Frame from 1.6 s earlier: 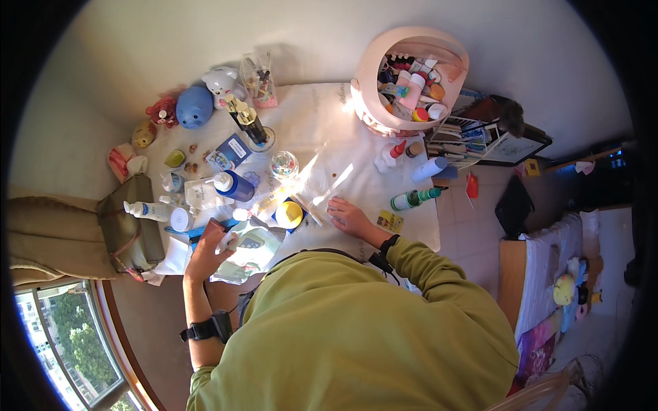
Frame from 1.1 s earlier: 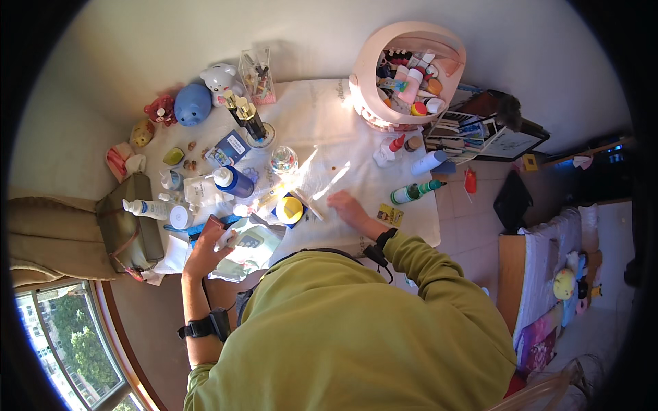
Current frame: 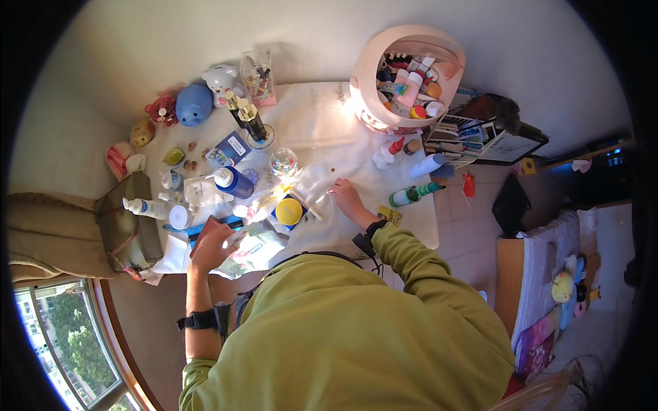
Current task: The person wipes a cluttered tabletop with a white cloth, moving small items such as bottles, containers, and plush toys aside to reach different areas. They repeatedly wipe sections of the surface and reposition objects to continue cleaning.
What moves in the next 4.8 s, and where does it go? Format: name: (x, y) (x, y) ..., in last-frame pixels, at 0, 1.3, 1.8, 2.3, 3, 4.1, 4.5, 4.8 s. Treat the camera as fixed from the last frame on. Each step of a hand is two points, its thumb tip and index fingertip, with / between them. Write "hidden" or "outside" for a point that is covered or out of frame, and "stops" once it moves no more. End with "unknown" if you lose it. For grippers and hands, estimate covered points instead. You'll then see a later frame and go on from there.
crumpled white wipe: hidden (341, 205) (333, 216) (331, 216) (356, 227) (366, 226) (360, 212) (362, 218)
pack of wet wipes: (251, 250) (261, 251) (259, 251) (256, 256) (259, 251) (332, 203) stops
left hand: (237, 249)/(237, 235) (245, 251)/(245, 240) (244, 252)/(243, 240) (242, 257)/(240, 246) (245, 249)/(244, 235) (260, 115)/(265, 77) (248, 124)/(246, 109) (250, 112)/(251, 97)
right hand: (333, 198)/(334, 197) (340, 199)/(338, 200) (332, 209)/(330, 210) (330, 217)/(329, 217) (354, 230)/(353, 226) (370, 225)/(370, 219) (363, 208)/(362, 204) (364, 215)/(364, 210)

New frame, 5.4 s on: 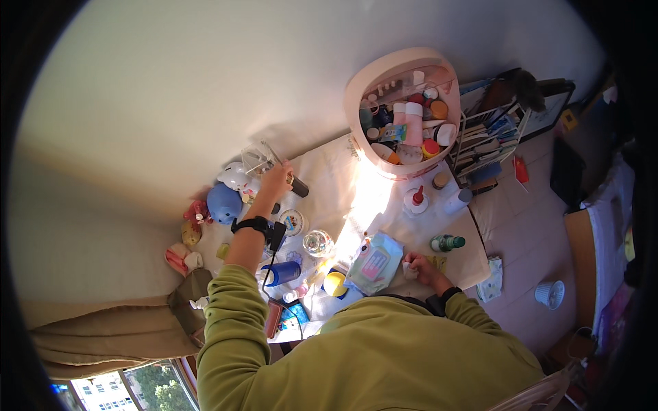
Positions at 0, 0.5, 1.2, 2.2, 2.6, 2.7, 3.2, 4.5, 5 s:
small round cream tin: (292, 222) (292, 222) (297, 222) (306, 168) (301, 165) stops
clear jar with colorful contents: (318, 244) (318, 244) (318, 244) (318, 244) (318, 244) (318, 244) (325, 242) (335, 169) (303, 216)
left hand: (291, 185)/(291, 171) (253, 207)/(245, 198) (294, 240)/(294, 209) (307, 181)/(303, 151) (322, 225)/(327, 196) (319, 258)/(330, 230) (326, 254)/(337, 229) (337, 181)/(340, 156) (313, 223)/(308, 183)

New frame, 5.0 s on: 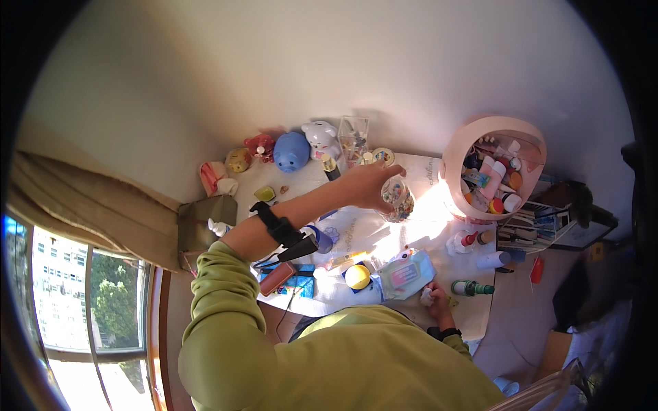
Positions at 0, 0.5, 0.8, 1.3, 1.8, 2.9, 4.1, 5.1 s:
crumpled white wipe: (427, 297) (428, 293) (430, 291) (433, 305) (412, 286) (309, 193) hidden hidden
clear jar with colorful contents: (397, 198) (315, 162) (216, 167) (209, 157) (250, 165) (252, 165) stops
small green leaf-shaped dish: (264, 193) (264, 193) (264, 193) (264, 193) (264, 193) (264, 193) (261, 209) (262, 219)
left hand: (389, 210)/(402, 176) (307, 177)/(313, 120) (210, 176)/(201, 129) (207, 165)/(205, 141) (249, 171)/(250, 154) (258, 182)/(261, 168) (258, 213)/(269, 204) (260, 217)/(269, 214)
right hand: (431, 293)/(430, 289) (432, 289)/(432, 286) (433, 287)/(432, 285) (438, 304)/(439, 300) (415, 287)/(426, 272) (315, 198)/(307, 193) (301, 206)/(288, 201) (301, 202)/(291, 200)

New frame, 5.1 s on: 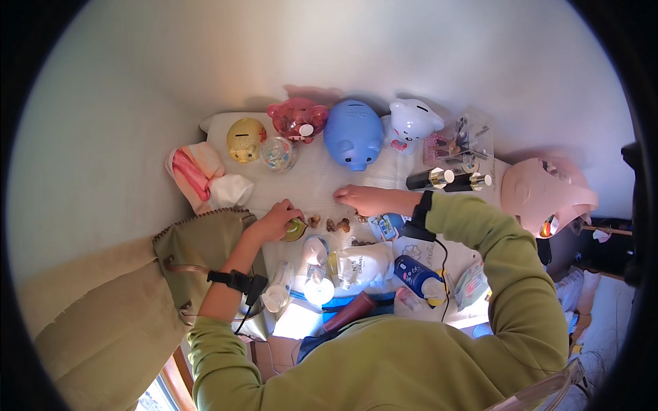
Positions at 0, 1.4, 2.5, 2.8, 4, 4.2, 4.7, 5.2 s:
crumpled white wipe: hidden hidden (354, 218) (351, 217) (375, 201) (396, 205) (456, 269) (428, 326)
left hand: (286, 225)/(302, 220) (289, 221)/(305, 218) (286, 222)/(303, 219) (286, 222)/(303, 220) (288, 222)/(303, 217) (287, 220)/(302, 214) (272, 209)/(283, 196) (407, 331)/(415, 317)
right hand: (354, 203)/(334, 198) (356, 199)/(330, 196) (361, 222)/(363, 223) (359, 218)/(357, 219) (375, 205)/(374, 199) (403, 207)/(406, 197) (474, 271)/(483, 257) (445, 326)/(458, 310)

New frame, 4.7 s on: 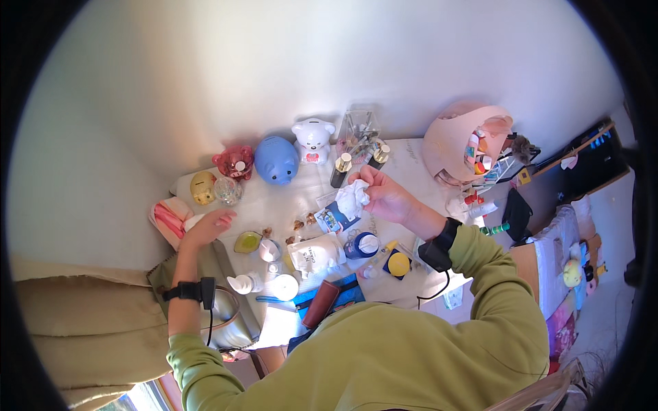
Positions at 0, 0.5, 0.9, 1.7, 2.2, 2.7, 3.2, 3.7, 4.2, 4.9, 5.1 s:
crumpled white wipe: (353, 199) (338, 239) (330, 238) (312, 185) (284, 203) (295, 204) (303, 212) (284, 222) (295, 204) (395, 181) (450, 206)
left hand: (230, 227)/(236, 216) (323, 248)/(321, 233) (327, 241)/(320, 235) (307, 289)/(308, 276) (315, 293)/(316, 275) (314, 294)/(316, 277) (314, 288)/(315, 276) (315, 290)/(316, 278) (315, 290)/(316, 278) (310, 294)/(311, 282) (305, 296)/(308, 284)
right hand: (367, 195)/(372, 183) (355, 236)/(356, 218) (337, 239)/(332, 226) (314, 187)/(307, 182) (291, 203)/(285, 202) (298, 207)/(295, 206) (302, 210)/(300, 208) (284, 221)/(283, 219) (299, 205)/(294, 203) (398, 180)/(400, 174) (455, 206)/(457, 200)

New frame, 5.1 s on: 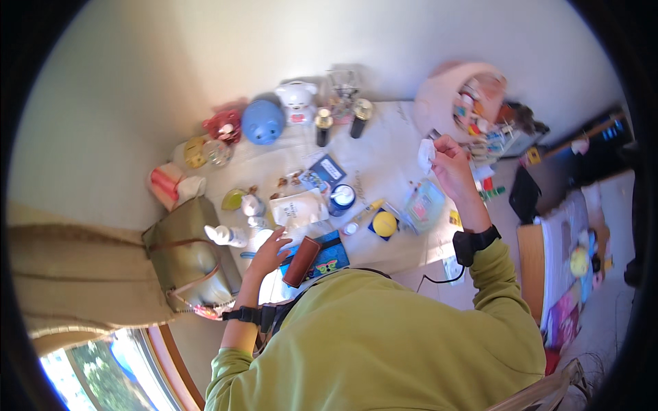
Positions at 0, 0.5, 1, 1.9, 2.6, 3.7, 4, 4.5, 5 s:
crumpled white wipe: (426, 154) (479, 259) (495, 274) (465, 233) (360, 159) (363, 181) (364, 188) (367, 164) (356, 203)
left hand: (288, 253)/(292, 241) (308, 262)/(310, 257) (377, 269)/(381, 262) (348, 283)/(357, 273) (358, 289)/(361, 278) (363, 290)/(364, 279) stops
right hand: (432, 154)/(434, 148) (484, 261)/(486, 253) (497, 276)/(499, 268) (470, 232)/(464, 220) (360, 159)/(355, 158) (349, 174)/(348, 173) (363, 184)/(359, 184) (365, 167)/(363, 165) (356, 205)/(353, 203)

